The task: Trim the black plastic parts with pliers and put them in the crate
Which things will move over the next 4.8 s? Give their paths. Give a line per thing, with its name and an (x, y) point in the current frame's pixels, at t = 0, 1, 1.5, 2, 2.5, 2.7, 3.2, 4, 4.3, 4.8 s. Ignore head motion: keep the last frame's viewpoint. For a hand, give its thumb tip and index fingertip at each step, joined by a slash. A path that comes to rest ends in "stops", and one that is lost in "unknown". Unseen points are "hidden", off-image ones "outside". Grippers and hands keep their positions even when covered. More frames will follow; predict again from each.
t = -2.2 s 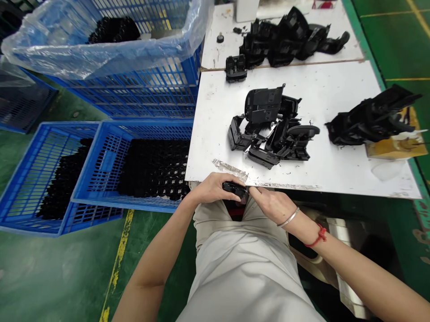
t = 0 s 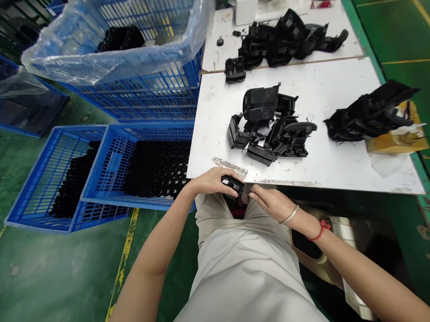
black plastic part: (234, 186) (234, 185) (234, 185) (235, 187) (234, 188) (234, 187) (235, 187) (234, 184) (234, 186) (245, 197)
red-handled pliers: (251, 191) (250, 190) (250, 189) (248, 190) (249, 190) (248, 189) (251, 190) (249, 186) (261, 191) (264, 190)
left hand: (239, 196)/(243, 183) (238, 195)/(243, 183) (237, 195)/(242, 184) (238, 197)/(242, 184) (238, 197)/(242, 185) (237, 197)/(242, 185) (237, 197)/(242, 184) (236, 196)/(242, 183) (238, 197)/(242, 183) (247, 205)/(252, 192)

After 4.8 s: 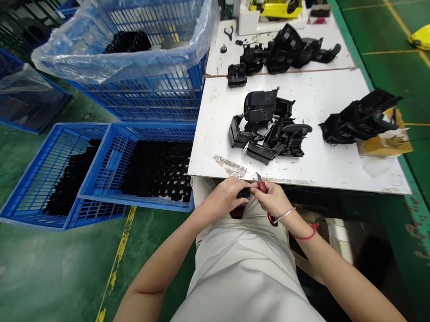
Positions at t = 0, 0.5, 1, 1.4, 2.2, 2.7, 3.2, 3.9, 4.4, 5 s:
black plastic part: (245, 192) (247, 195) (247, 195) (243, 199) (239, 202) (240, 204) (240, 205) (205, 152) (232, 67) (240, 68)
red-handled pliers: (263, 186) (267, 187) (270, 187) (274, 190) (267, 202) (264, 206) (263, 208) (283, 179) (280, 175) (276, 175)
left hand: (246, 201)/(251, 188) (251, 204)/(254, 191) (255, 205)/(256, 190) (254, 210)/(253, 193) (249, 213)/(249, 196) (251, 217)/(252, 201) (252, 218)/(253, 202) (206, 129)/(215, 131) (244, 62)/(249, 49) (250, 73)/(252, 52)
right hand: (250, 188)/(250, 190) (259, 195)/(257, 195) (263, 197)/(260, 195) (262, 199)/(261, 199) (260, 204)/(257, 204) (260, 208)/(267, 213) (259, 211)/(267, 216) (276, 178)/(278, 187) (273, 172)/(274, 182) (271, 171)/(269, 181)

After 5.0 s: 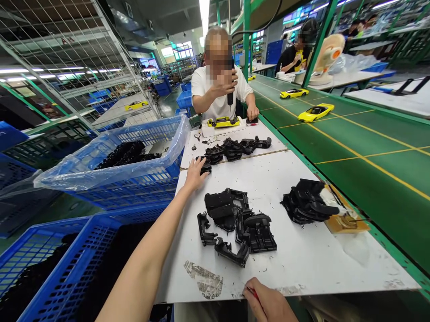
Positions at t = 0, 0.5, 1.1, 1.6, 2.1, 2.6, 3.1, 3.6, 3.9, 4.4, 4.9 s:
red-handled pliers: (253, 292) (253, 293) (254, 296) (244, 319) outside outside outside outside outside outside outside
black plastic part: (219, 204) (222, 206) (200, 219) (191, 313) outside outside outside outside outside outside outside
left hand: (207, 173)/(206, 160) (219, 227)/(221, 192) (189, 263)/(193, 213) outside/(202, 312) outside/(195, 309) outside outside outside outside outside outside/(207, 314)
right hand: (244, 288)/(249, 302) (245, 293)/(252, 307) (244, 298)/(250, 307) outside unknown

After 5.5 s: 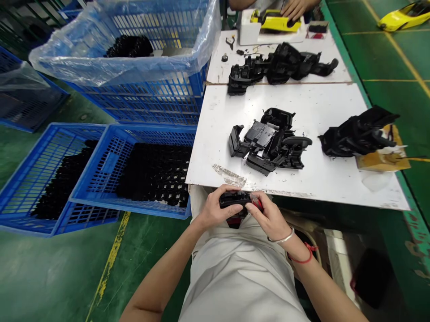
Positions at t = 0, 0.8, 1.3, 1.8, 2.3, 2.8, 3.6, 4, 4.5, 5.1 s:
red-handled pliers: (257, 203) (255, 197) (249, 195) stops

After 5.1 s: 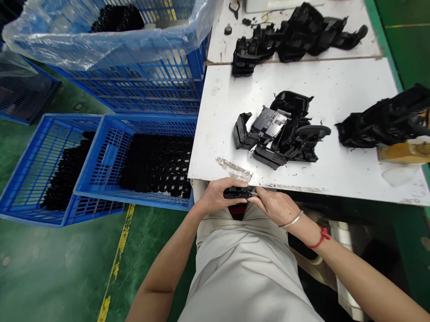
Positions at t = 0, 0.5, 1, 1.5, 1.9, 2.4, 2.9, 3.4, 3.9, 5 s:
red-handled pliers: (255, 192) (255, 192) (255, 192) (256, 193) (255, 192) (254, 192) (252, 192) (255, 193) (254, 194) (260, 201)
right hand: (250, 199)/(256, 197) (250, 199)/(258, 197) (251, 199)/(259, 195) (250, 199)/(259, 195) (249, 197)/(258, 196) (249, 196)/(258, 197) (249, 197)/(258, 198) (249, 198)/(261, 198) (248, 198)/(258, 199) (260, 204)/(265, 205)

